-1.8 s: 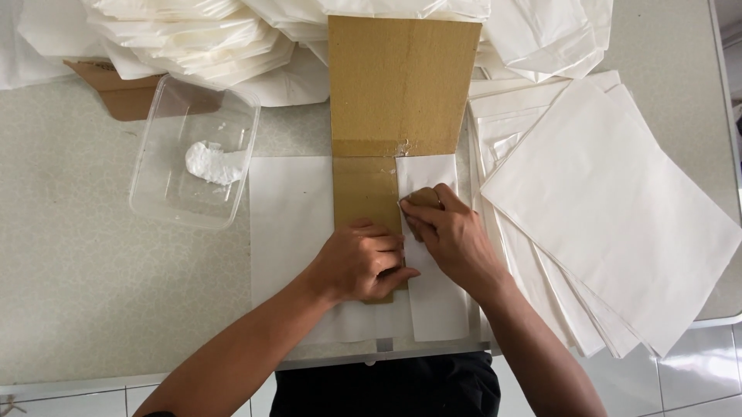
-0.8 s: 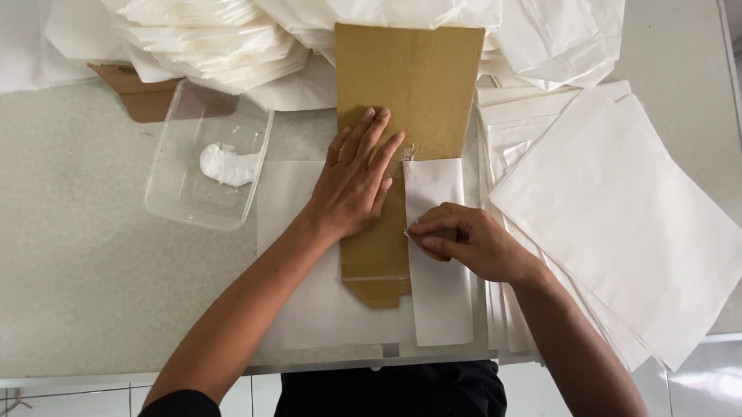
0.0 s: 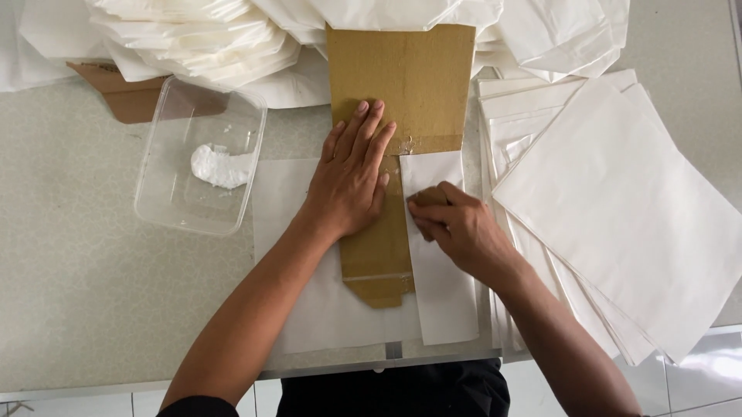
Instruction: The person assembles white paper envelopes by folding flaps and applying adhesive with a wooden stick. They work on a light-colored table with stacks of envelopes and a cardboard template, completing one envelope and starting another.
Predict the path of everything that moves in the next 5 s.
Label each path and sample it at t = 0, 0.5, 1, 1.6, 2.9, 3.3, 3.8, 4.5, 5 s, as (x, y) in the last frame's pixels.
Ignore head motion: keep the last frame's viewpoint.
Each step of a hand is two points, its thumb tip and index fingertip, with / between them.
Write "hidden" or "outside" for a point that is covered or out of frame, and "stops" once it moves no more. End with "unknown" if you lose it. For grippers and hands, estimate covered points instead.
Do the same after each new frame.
small brown cardboard glue spreader: (428, 202) (439, 263) (451, 201) (433, 231) (427, 226) (369, 219) (220, 181) (417, 116) (445, 229)
left hand: (383, 176)/(392, 125) (385, 180)/(390, 124) (388, 177)/(392, 124) (387, 181)/(391, 128) (387, 183)/(390, 127) (398, 181)/(399, 127) (392, 186)/(396, 130) (383, 183)/(393, 142) (387, 186)/(395, 133)
right hand: (416, 219)/(408, 210) (422, 256)/(431, 280) (442, 221)/(473, 160) (444, 223)/(423, 226) (419, 251)/(411, 236) (386, 221)/(364, 189) (228, 178)/(223, 170) (407, 97)/(375, 68) (449, 240)/(461, 203)

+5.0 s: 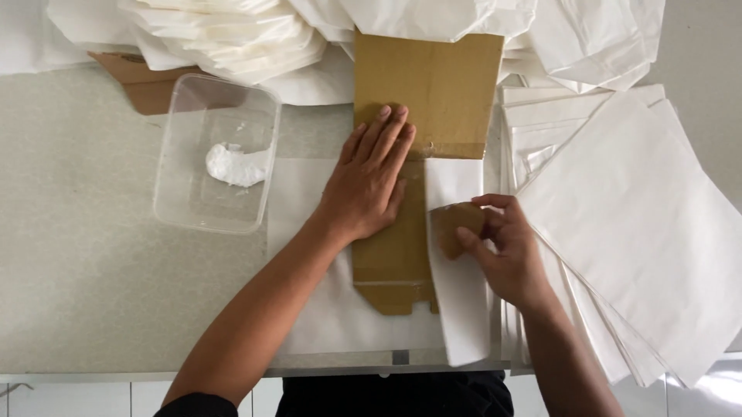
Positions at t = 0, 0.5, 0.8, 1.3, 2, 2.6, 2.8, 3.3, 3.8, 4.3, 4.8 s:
small brown cardboard glue spreader: (456, 227) (445, 235) (444, 229) (445, 228) (440, 200) (438, 277) (440, 280) (431, 276) (433, 329) (439, 239) (425, 239)
left hand: (400, 181)/(412, 128) (416, 194)/(411, 127) (417, 191)/(414, 126) (415, 191)/(424, 129) (413, 192)/(421, 129) (414, 189)/(425, 130) (414, 185)/(426, 126) stops
right hand: (459, 238)/(473, 202) (454, 238)/(454, 226) (429, 237)/(434, 215) (431, 236)/(419, 222) (431, 212)/(417, 202) (438, 294)/(420, 294) (437, 301)/(425, 302) (427, 292)/(415, 297) (433, 339)/(423, 341) (429, 247)/(423, 225) (416, 243)/(409, 223)

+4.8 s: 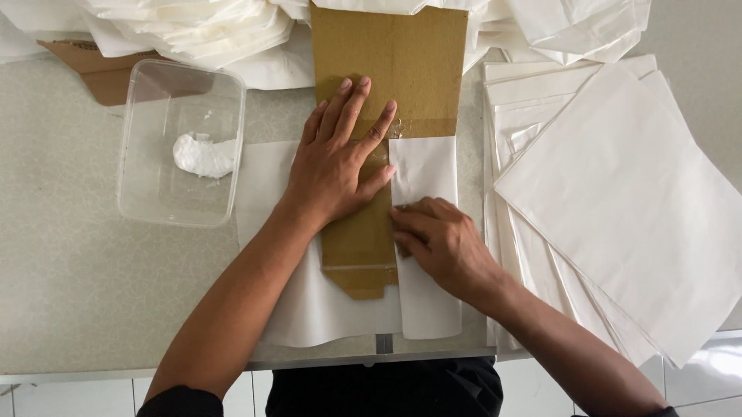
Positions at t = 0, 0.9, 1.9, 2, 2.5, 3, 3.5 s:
small brown cardboard glue spreader: (408, 227) (411, 311) (413, 334) (415, 345) (420, 317) (432, 202) (401, 119)
left hand: (393, 166)/(394, 103) (394, 163)/(395, 101) (396, 164)/(393, 100) (397, 162)/(394, 99) (397, 165)/(394, 101) (379, 158)/(387, 96) (382, 161)/(367, 89)
right hand: (399, 232)/(391, 211) (416, 325)/(397, 318) (403, 349)/(423, 364) (406, 361)/(416, 374) (409, 335)/(411, 341) (425, 208)/(411, 195) (397, 127)/(400, 107)

